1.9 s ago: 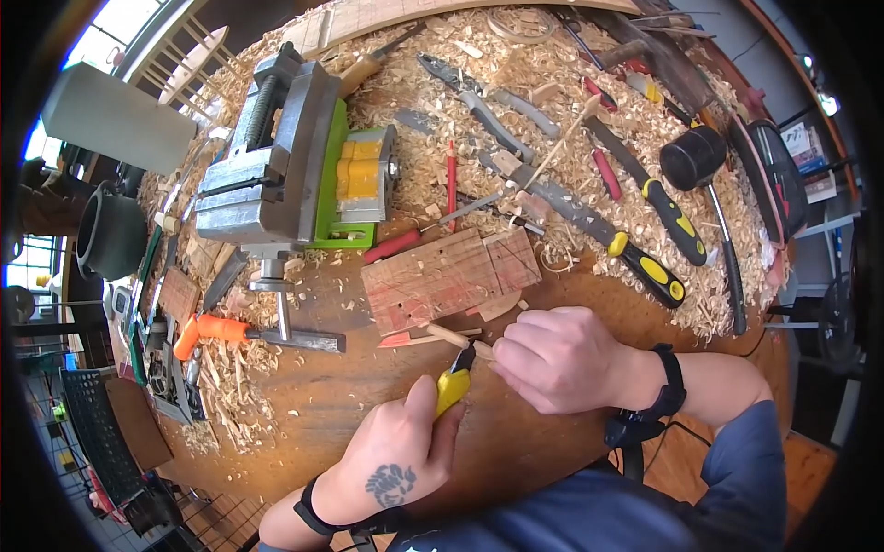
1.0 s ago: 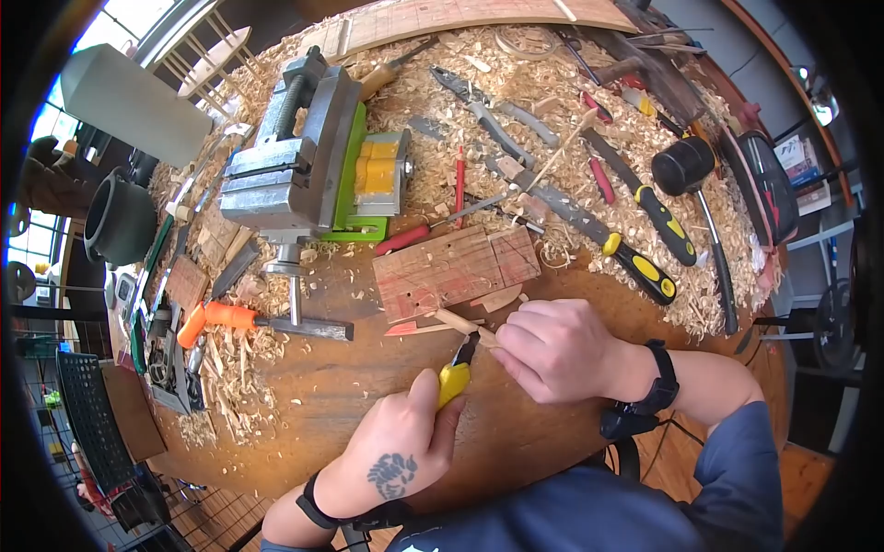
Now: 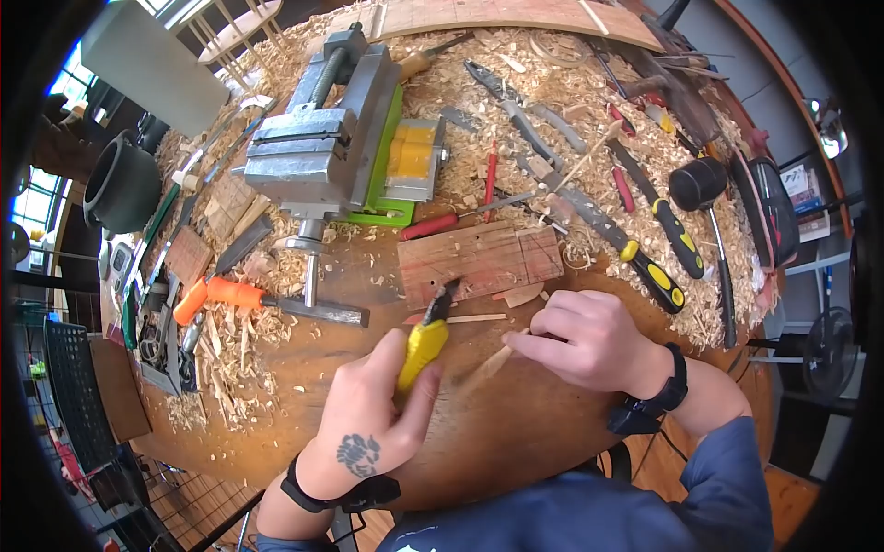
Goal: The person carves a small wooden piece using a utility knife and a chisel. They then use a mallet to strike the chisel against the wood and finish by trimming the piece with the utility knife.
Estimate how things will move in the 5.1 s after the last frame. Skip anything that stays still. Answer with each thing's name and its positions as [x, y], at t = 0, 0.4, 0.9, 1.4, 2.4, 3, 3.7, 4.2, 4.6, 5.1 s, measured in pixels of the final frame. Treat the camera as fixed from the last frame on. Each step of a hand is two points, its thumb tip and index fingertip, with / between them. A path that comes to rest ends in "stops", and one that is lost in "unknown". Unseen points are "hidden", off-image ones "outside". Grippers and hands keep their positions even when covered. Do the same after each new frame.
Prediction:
yellow utility knife: [421, 351] [457, 370] [428, 346] [401, 348] [419, 379] [421, 383] [422, 388] [412, 388] [411, 395] [403, 388]
small carved wooden piece: [495, 364] [500, 371] [505, 367] [510, 369] [508, 372] [508, 372] [504, 374] [502, 375] [502, 375] [512, 374]
left hand: [432, 370]/[408, 368] [465, 396]/[459, 376] [454, 365]/[445, 344] [400, 363]/[394, 333] [439, 410]/[450, 379] [441, 407]/[448, 383] [430, 409]/[441, 385] [423, 409]/[434, 388] [422, 411]/[433, 389] [425, 402]/[422, 386]
right hand: [532, 351]/[517, 341] [529, 347]/[500, 335] [509, 407]/[491, 340] [523, 387]/[506, 343] [513, 396]/[503, 354] [514, 395]/[505, 355] [516, 389]/[504, 357] [516, 381]/[502, 362] [516, 383]/[504, 361] [524, 386]/[522, 364]

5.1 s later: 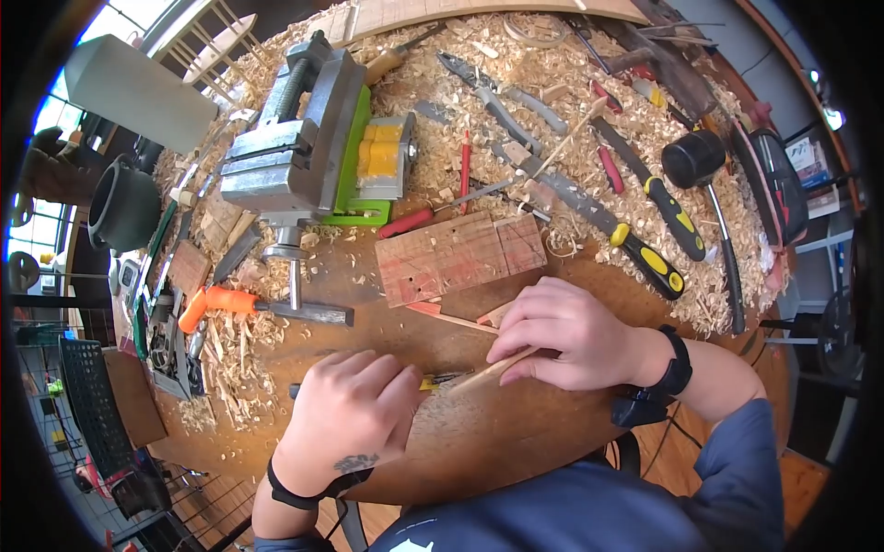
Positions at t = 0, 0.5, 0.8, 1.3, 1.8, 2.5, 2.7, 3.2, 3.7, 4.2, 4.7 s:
yellow utility knife: [376, 386] [346, 366] stops
small carved wooden piece: [495, 370] [490, 391] [487, 391] [498, 391] [515, 385] [519, 348] [510, 357] [505, 364] [504, 361] [500, 357] [507, 343]
pointed wooden offcut: hidden hidden hidden hidden [469, 399] [451, 372] [454, 371] [447, 391] [441, 383] [445, 384] [430, 372]
left hand: [409, 398]/[403, 383] [480, 416]/[478, 397] [482, 411]/[480, 408] [479, 400]/[497, 404] [463, 402]/[487, 411] [445, 385]/[475, 364] [447, 391]/[467, 351] [428, 391]/[457, 365] [426, 387]/[448, 359] [435, 389]/[447, 356] [437, 382]/[437, 338]
right hand: [508, 381]/[504, 359] [499, 401]/[496, 381] [496, 405]/[496, 393] [500, 390]/[497, 394] [512, 375]/[499, 391] [523, 331]/[499, 349] [519, 354]/[495, 357] [509, 386]/[486, 354] [510, 383]/[486, 354] [509, 369]/[491, 349] [510, 369]/[487, 327]

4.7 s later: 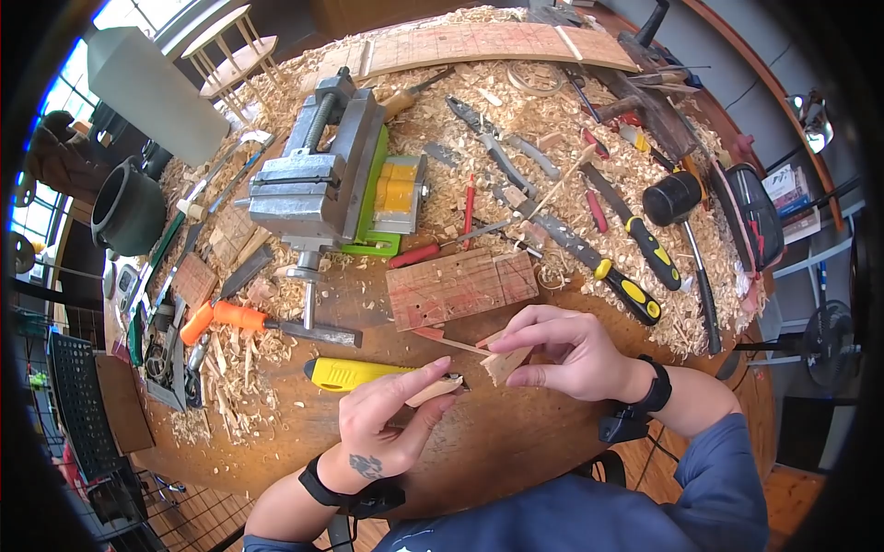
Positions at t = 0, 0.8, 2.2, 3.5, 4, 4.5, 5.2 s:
small carved wooden piece: [506, 362] [517, 349] [498, 356] [489, 387] [487, 396] [487, 393] [499, 379]
pointed wooden offcut: [435, 389] [424, 384] [464, 327] stops
left hand: [442, 398]/[445, 357] [436, 393]/[425, 354] [362, 399]/[376, 378] [475, 408]/[460, 387] [469, 411]/[475, 387] [462, 404]/[472, 386] [459, 399]/[471, 382]
right hand: [507, 385]/[488, 348] [515, 350]/[503, 338] [512, 361]/[503, 348] [505, 400]/[502, 383] [494, 415]/[470, 377] [498, 404]/[472, 362] [510, 395]/[487, 351]

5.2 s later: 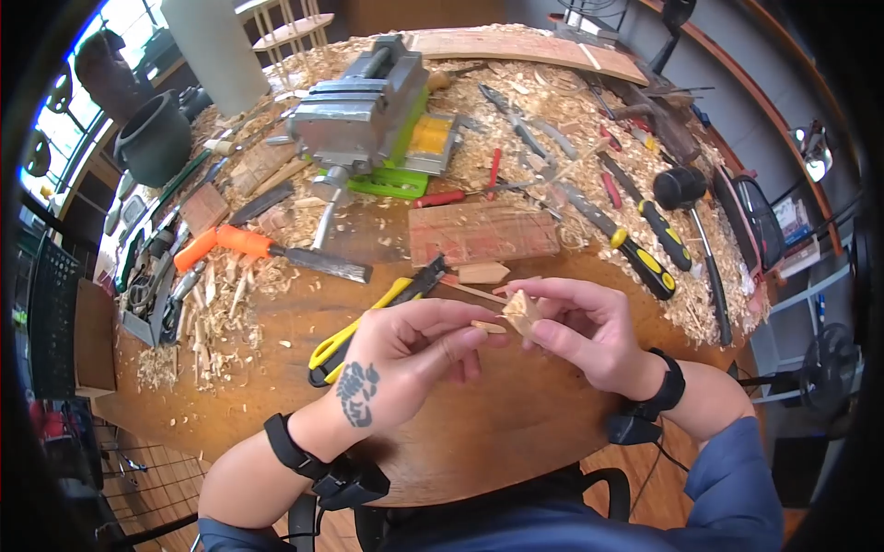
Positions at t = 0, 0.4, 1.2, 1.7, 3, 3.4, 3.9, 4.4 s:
yellow utility knife: [370, 317] [370, 317] [382, 316] [393, 345] [400, 339] [400, 340] [395, 350] [394, 349]
small carved wooden piece: [522, 313] [533, 301] [527, 273] [517, 335] stops
left hand: [477, 332]/[490, 320] [479, 339]/[480, 343] [372, 332]/[382, 296] [396, 353]/[399, 321] [431, 364]/[447, 336] [437, 363]/[451, 334] [438, 356]/[452, 333] [436, 352]/[447, 332]
right hand: [535, 332]/[510, 283] [543, 320]/[524, 272] [540, 287]/[532, 231] [524, 334]/[518, 324] [524, 331]/[517, 325] stops

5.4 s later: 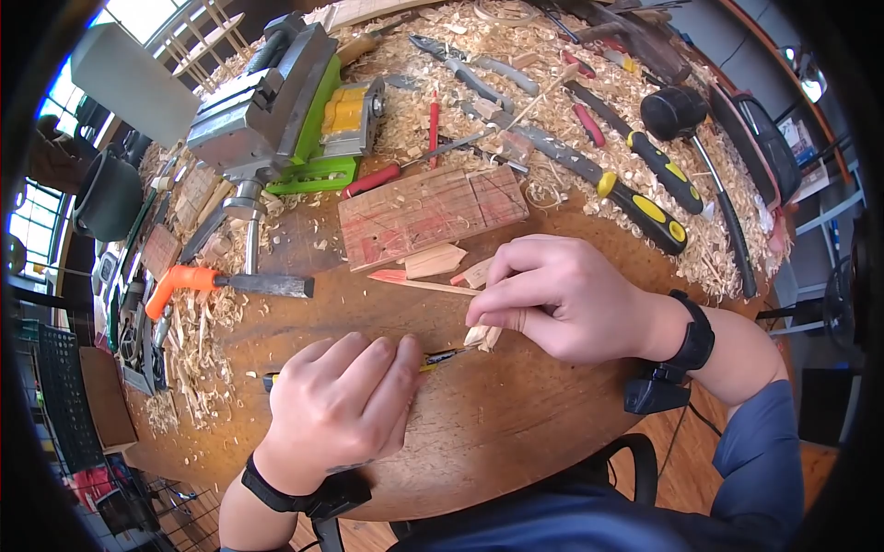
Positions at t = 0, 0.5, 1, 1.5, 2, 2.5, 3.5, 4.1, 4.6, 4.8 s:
yellow utility knife: [362, 368] [366, 376] [369, 378] [365, 375] [373, 398] [376, 406] [381, 411] [363, 396] [309, 333] [333, 341]
left hand: [404, 373]/[409, 344] [402, 378]/[406, 343] [404, 385]/[400, 357] [404, 378]/[403, 347] [399, 394]/[395, 364] [396, 404]/[395, 362] [402, 401]/[398, 366] [397, 399]/[389, 366] [308, 376]/[327, 320] [309, 346]/[326, 306]
right hand: [492, 318]/[479, 319] [493, 316]/[478, 319] [492, 319]/[480, 315] [489, 322]/[480, 316] [487, 330]/[481, 320] [481, 344]/[481, 330] [485, 308]/[488, 316] [494, 297]/[489, 287] [496, 298]/[492, 288] [487, 316]/[485, 307]

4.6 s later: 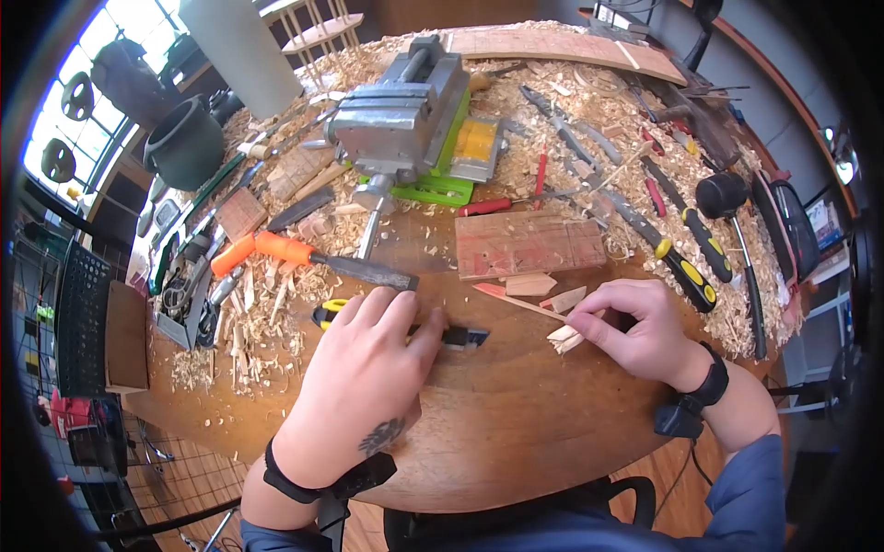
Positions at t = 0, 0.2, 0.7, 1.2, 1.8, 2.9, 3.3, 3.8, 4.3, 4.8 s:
small carved wooden piece: [568, 337] [567, 343] [577, 397] [578, 391] [575, 387] [568, 386] [566, 387] [548, 367] [552, 365] hidden
red-handled needle file: [514, 201] [514, 201] [514, 201] [526, 196] [506, 201] [427, 251] [389, 265] [331, 216] hidden hidden
left hand: [400, 361]/[436, 314] [422, 332]/[452, 299] [515, 264]/[542, 245] [498, 214]/[501, 204] [508, 199]/[515, 175] [392, 284]/[412, 265] [369, 278]/[379, 261] [356, 228]/[352, 217] [550, 303]/[534, 297] [563, 364]/[604, 352]
right hand: [576, 322]/[573, 314] [570, 333]/[567, 327] [573, 389]/[576, 381] [572, 386]/[575, 380] [569, 381]/[570, 374] [565, 374]/[570, 372] [567, 371]/[572, 369] [558, 374]/[562, 357] [564, 369]/[563, 356] [582, 349]/[584, 320]

